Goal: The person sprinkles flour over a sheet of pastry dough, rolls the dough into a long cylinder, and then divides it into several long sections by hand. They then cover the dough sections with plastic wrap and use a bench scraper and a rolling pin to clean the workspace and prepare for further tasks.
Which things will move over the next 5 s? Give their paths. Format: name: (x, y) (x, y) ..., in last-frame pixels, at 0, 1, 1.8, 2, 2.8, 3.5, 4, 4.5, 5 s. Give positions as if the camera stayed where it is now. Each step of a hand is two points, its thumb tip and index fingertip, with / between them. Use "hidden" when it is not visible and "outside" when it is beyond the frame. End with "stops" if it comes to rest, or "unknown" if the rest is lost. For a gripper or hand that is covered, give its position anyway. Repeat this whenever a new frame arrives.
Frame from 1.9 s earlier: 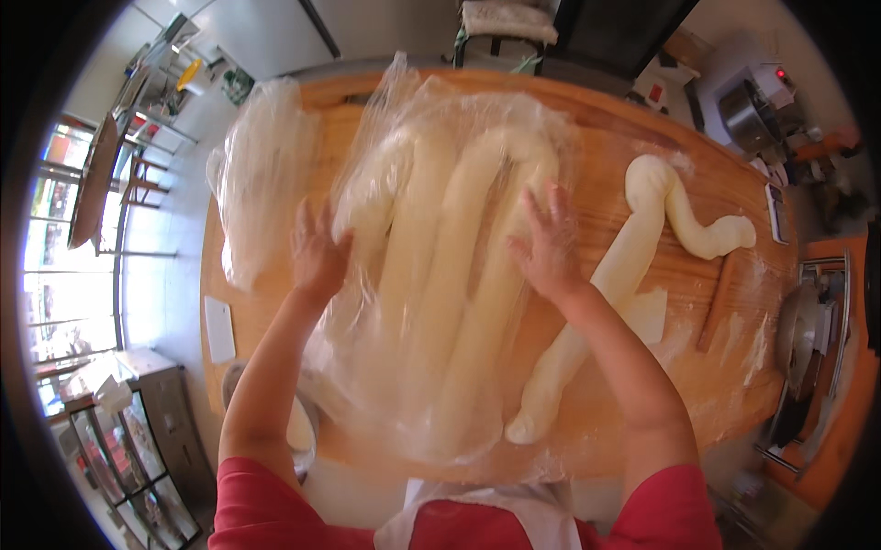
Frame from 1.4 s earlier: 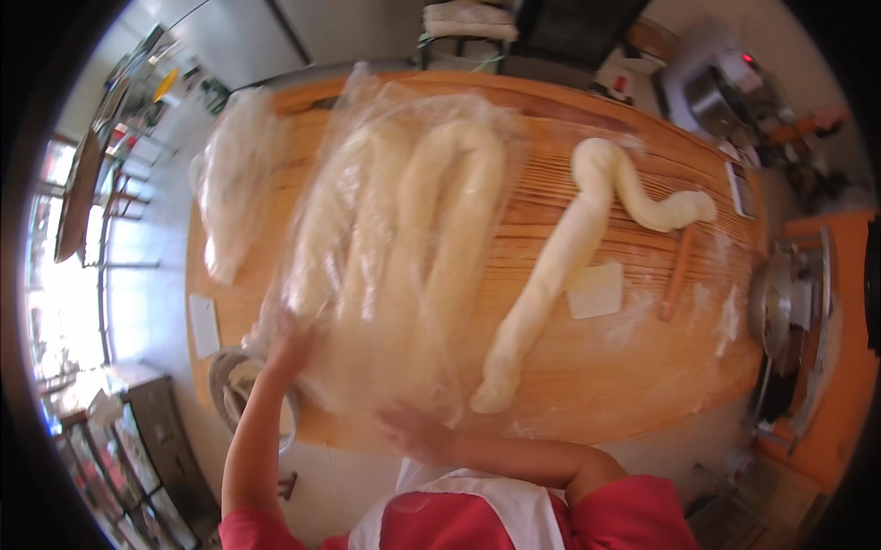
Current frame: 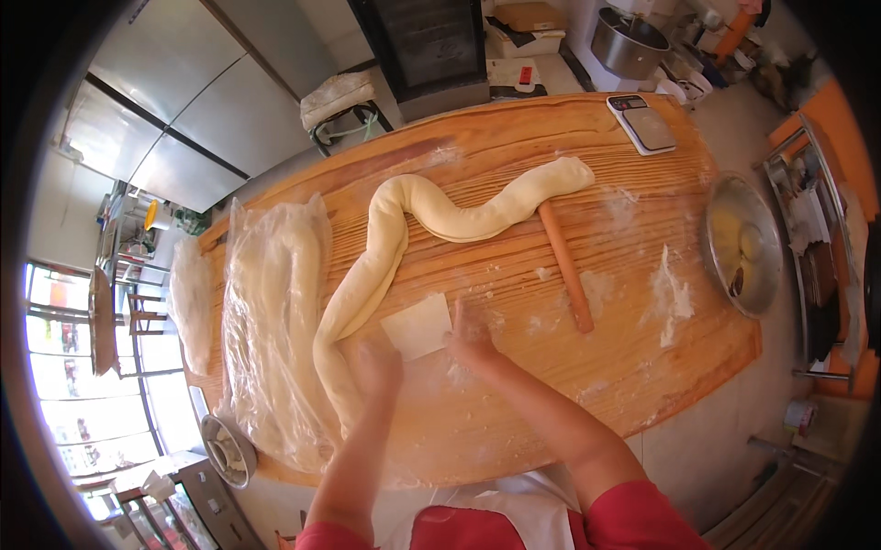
white plastic bench scraper: (418, 326) (678, 303) (660, 230) (606, 258) (562, 261) (474, 305) (412, 334) (348, 508) (474, 437)
wooden rolling pin: (566, 267) (566, 267) (559, 268) (539, 281) (443, 454) (432, 496) (421, 505) (412, 531) (409, 517)
left hand: (387, 356)/(369, 338) (520, 239)/(509, 210) (543, 243)/(518, 200) (542, 299)/(520, 263) (456, 464)/(437, 445) (445, 502)/(430, 491) (443, 511)/(429, 502) (438, 532)/(421, 526) (434, 520)/(416, 508)
right hand: (446, 331)/(456, 312) (667, 296)/(665, 295) (643, 234)/(647, 233) (591, 261)/(595, 247) (558, 258)/(556, 249) (459, 250)/(459, 244) (417, 322)/(420, 308) (386, 492)/(387, 491) (506, 400)/(508, 396)

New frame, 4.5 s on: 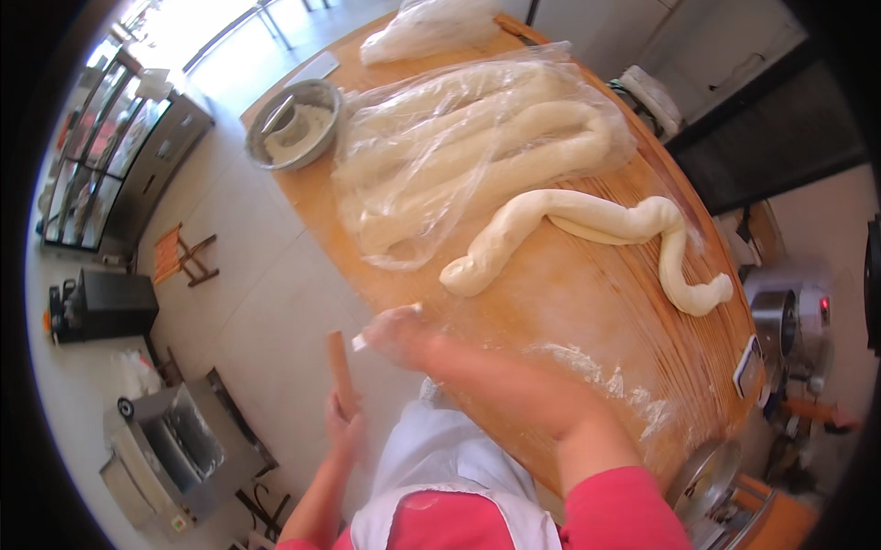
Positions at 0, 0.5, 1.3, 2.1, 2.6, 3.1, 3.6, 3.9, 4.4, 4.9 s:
white plastic bench scraper: (383, 327) (545, 390) (596, 363) (684, 411) (653, 413) (623, 493) (585, 503) (591, 483) (595, 471) (614, 417)
wooden rolling pin: (344, 392) (368, 382) (500, 372) (585, 317) stops
left hand: (356, 415)/(350, 394) (371, 404)/(372, 378) (464, 371)/(479, 346) (516, 356)/(525, 329) (515, 356)/(523, 328) (513, 351)/(523, 325) (520, 347)/(533, 322) (486, 349)/(492, 318) (542, 385)/(557, 362) (572, 425)/(569, 413)
right hand: (381, 341)/(381, 340) (551, 391)/(553, 390) (595, 370)/(593, 367) (679, 421)/(677, 414) (651, 411)/(650, 411) (622, 490)/(620, 485) (583, 505)/(593, 502) (588, 482)/(591, 477) (594, 468)/(592, 464) (613, 431)/(616, 426)

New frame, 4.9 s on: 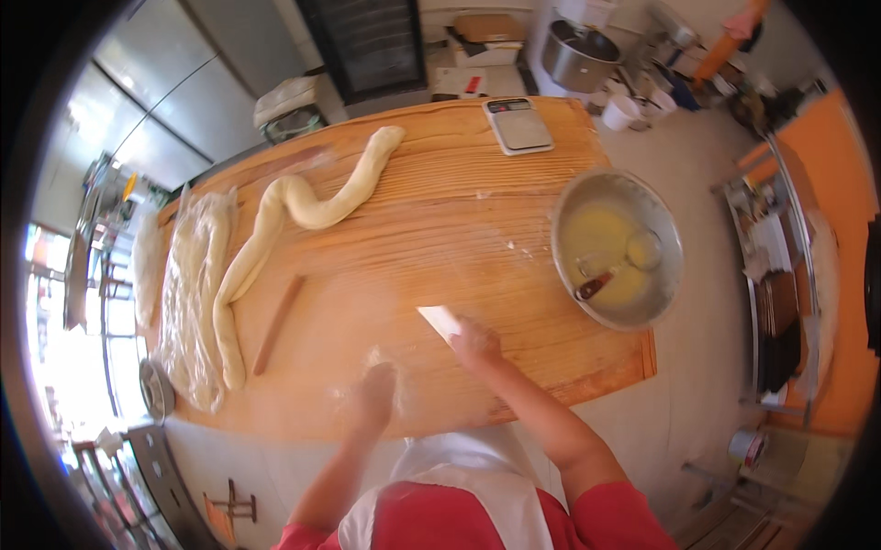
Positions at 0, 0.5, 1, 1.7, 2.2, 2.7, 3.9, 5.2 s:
white plastic bench scraper: (440, 324) (368, 380) (336, 374) (589, 175) (558, 227) (590, 233) (607, 199) (607, 203)
left hand: (387, 377)/(387, 369) (353, 398)/(359, 395) (312, 361)/(327, 355) (563, 137)/(569, 136) (541, 206)/(540, 205) (579, 206)/(573, 213) (606, 184)/(594, 187) (603, 193)/(592, 194)
right hand: (454, 333)/(458, 324) (394, 379)/(391, 356) (339, 332)/(341, 335) (604, 236)/(601, 255) (601, 236)/(598, 226) (625, 217)/(618, 190) (622, 236)/(610, 231) (617, 234)/(606, 231)

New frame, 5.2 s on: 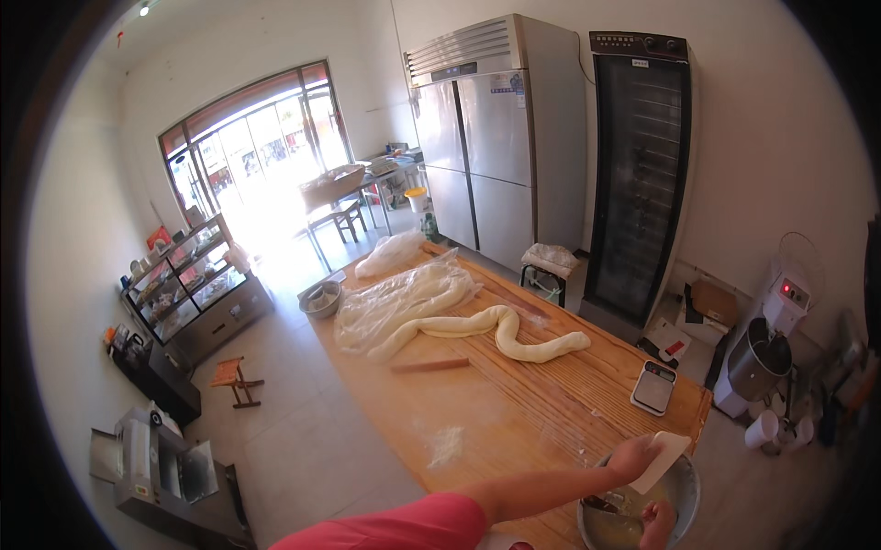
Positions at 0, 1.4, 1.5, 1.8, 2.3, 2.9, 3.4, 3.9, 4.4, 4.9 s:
white plastic bench scraper: (658, 461) (639, 498) (642, 494) (637, 503) (638, 536) outside (522, 486) (590, 448) (531, 444) (537, 495)
large metal bowl of yellow oil paste with ladle: (639, 503) (639, 503) (639, 503) (639, 503) (630, 494) (604, 492) (341, 458) (347, 508) (373, 499) (369, 492)
left hand: (659, 451)/(654, 450) (618, 504)/(622, 501) (620, 502)/(623, 499) (623, 530)/(630, 516) (598, 467)/(594, 449) (530, 477)/(533, 476) (278, 476)/(280, 467) (291, 518)/(296, 512) (320, 516)/(324, 506) (322, 513)/(327, 506)
right hand: (660, 502)/(655, 497) (656, 508)/(642, 486) (652, 509)/(641, 488) (600, 518)/(619, 513) (633, 548)/(630, 545) outside (530, 495)/(537, 496) (587, 450)/(592, 446) (521, 447)/(527, 443) (529, 496)/(543, 487)

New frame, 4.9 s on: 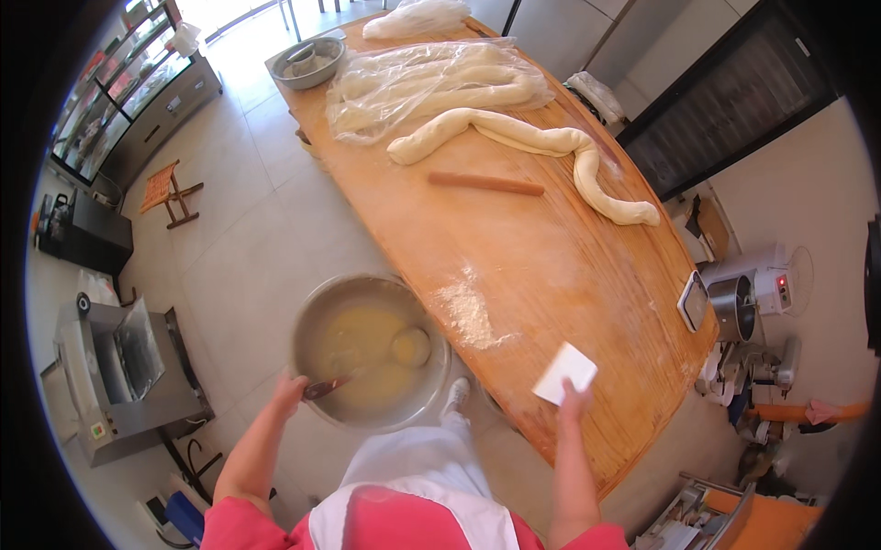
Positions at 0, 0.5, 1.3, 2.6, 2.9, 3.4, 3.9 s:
white plastic bench scraper: (566, 374) (580, 335) (504, 293) (335, 141) (315, 113) (339, 171) (339, 231)
large metal bowl of yellow oil paste with ladle: (370, 352) (368, 340) (362, 330) (291, 221) (294, 212) (303, 229) (308, 248)
left hand: (304, 383)/(306, 370) (303, 368)/(307, 358) (289, 366)/(290, 352) (251, 261)/(254, 253) (254, 257)/(258, 250) (261, 269)/(265, 263) (257, 278)/(262, 277)
right hand: (559, 374)/(570, 364) (567, 333)/(576, 324) (489, 302)/(496, 296) (335, 145)/(346, 143) (320, 122)/(322, 125) (342, 186)/(344, 190) (360, 240)/(362, 245)

